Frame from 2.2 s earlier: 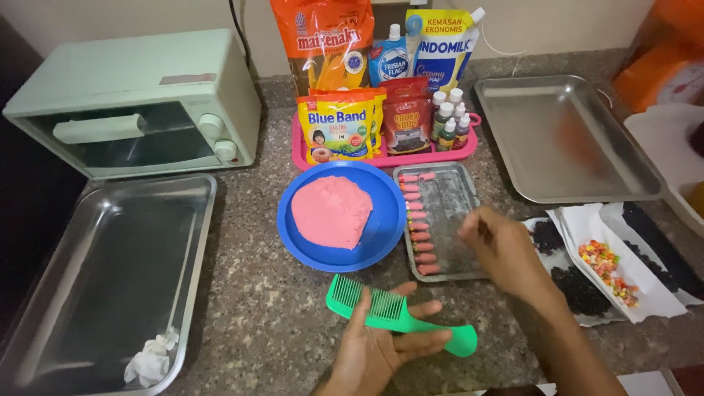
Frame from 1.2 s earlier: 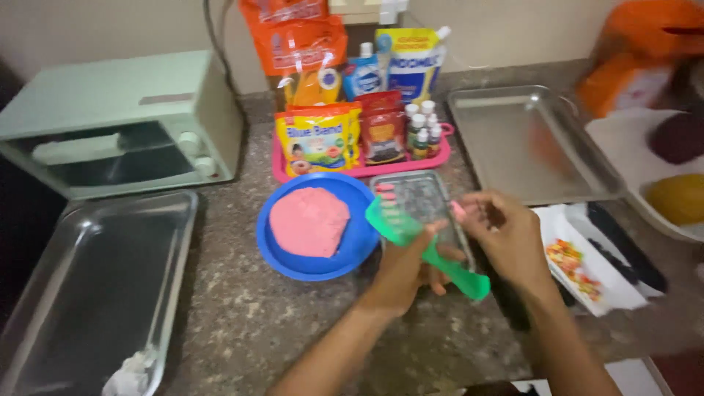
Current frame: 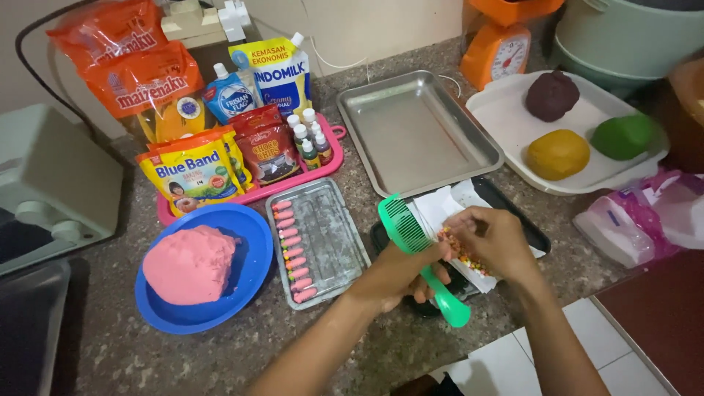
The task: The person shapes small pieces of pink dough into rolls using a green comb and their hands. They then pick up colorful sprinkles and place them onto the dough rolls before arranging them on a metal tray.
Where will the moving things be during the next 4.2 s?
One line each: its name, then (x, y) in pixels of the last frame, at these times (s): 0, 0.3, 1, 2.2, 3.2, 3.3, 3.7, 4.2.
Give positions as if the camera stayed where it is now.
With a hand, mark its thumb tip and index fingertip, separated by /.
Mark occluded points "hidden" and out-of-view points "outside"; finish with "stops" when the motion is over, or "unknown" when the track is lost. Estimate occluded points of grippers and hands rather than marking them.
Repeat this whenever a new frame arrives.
green plastic comb: (422, 260) (418, 261) (409, 257) (203, 356) (122, 259) (123, 259) (127, 260) (137, 260)
small pink dough roll: (444, 234) (443, 234) (443, 229) (187, 278) (134, 282) (135, 283) (138, 284) (146, 286)
left hand: (448, 243)/(445, 256) (445, 247)/(444, 258) (434, 238)/(433, 252) (189, 335)/(227, 315) (89, 249)/(112, 219) (92, 250)/(115, 219) (98, 251)/(121, 220) (108, 250)/(135, 220)
right hand: (448, 232)/(446, 228) (449, 225)/(440, 222) (443, 229)/(439, 219) (199, 269)/(209, 262) (215, 260)/(219, 249) (217, 257)/(217, 251) (219, 260)/(212, 257) (222, 267)/(215, 263)

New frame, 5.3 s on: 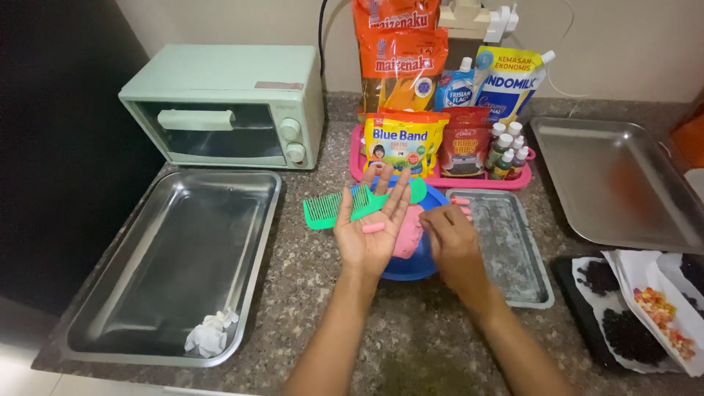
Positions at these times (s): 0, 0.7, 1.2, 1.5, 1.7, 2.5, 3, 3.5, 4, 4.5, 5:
green plastic comb: (364, 204) (378, 207) (385, 210) (391, 210) (394, 213) (388, 217) (392, 223) (393, 224) (421, 228) (381, 232) (362, 230)
small pink dough roll: (373, 228) (385, 232) (392, 234) (397, 236) (395, 243) (400, 253) (401, 257) (399, 260) hidden hidden hidden
left hand: (347, 186)/(373, 167) (368, 192)/(391, 171) (386, 195)/(402, 180) (381, 189)/(422, 180) (387, 195)/(413, 185) (378, 200)/(402, 189) (381, 204)/(408, 192) (380, 206)/(410, 193) (375, 218)/(421, 186) (385, 217)/(418, 179) (374, 228)/(395, 191)
right hand: (421, 219)/(419, 216) (401, 227)/(398, 225) (393, 240)/(388, 237) (398, 239)/(397, 236) (401, 247)/(395, 235) (402, 256)/(398, 249) (397, 259)/(389, 248) (400, 259)/(397, 250) (405, 206)/(408, 163) (399, 230)/(407, 175) (398, 209)/(394, 153)

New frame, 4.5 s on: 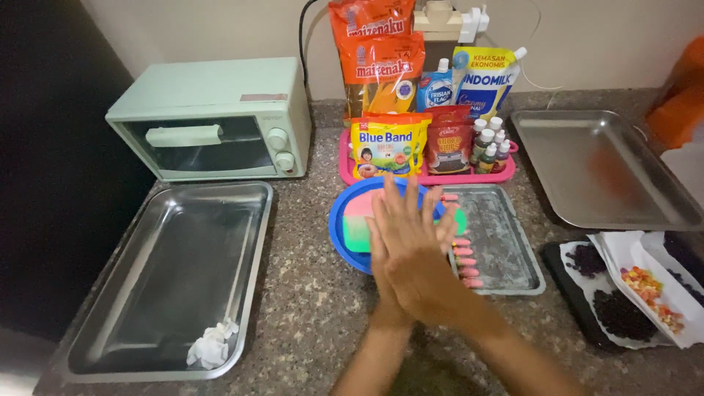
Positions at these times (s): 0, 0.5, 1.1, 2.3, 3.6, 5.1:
green plastic comb: (368, 231) (351, 230) (379, 229) (377, 232) (403, 228) (424, 233)
left hand: (371, 216)/(400, 177) (362, 227)/(380, 190) (350, 211)/(403, 183) (356, 211)/(399, 182) (382, 214)/(420, 194) (380, 218)/(422, 199)
right hand: (387, 228)/(390, 175) (385, 208)/(376, 154) (386, 208)/(378, 157) (385, 180)/(413, 141) (421, 266)/(410, 263) (489, 226)/(487, 208)

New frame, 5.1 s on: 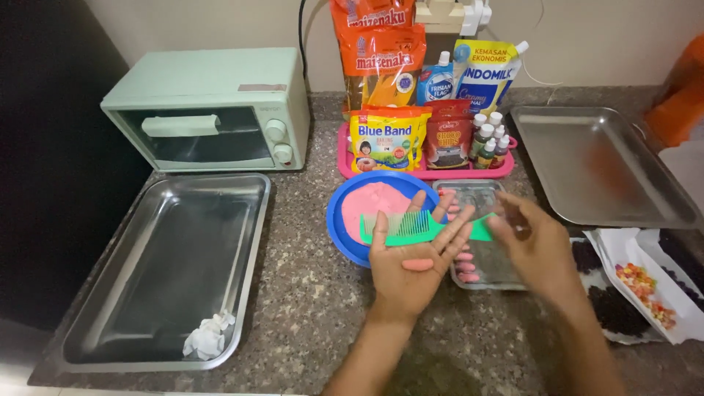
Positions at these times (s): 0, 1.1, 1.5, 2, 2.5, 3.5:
green plastic comb: (424, 228) (404, 226) (382, 219) (369, 215) (381, 216) (379, 218)
small pink dough roll: (417, 264) (415, 246) (392, 237) (384, 234) (398, 238) (408, 230)
left hand: (380, 211)/(422, 193) (423, 242)/(411, 203) (401, 230)/(385, 193) (391, 226)/(373, 188) (405, 231)/(386, 187) (385, 211)/(386, 190)
right hand: (489, 221)/(487, 203) (426, 246)/(424, 247) (428, 233)/(425, 233) (416, 237)/(401, 223) (399, 245)/(404, 235) (408, 229)/(398, 216)

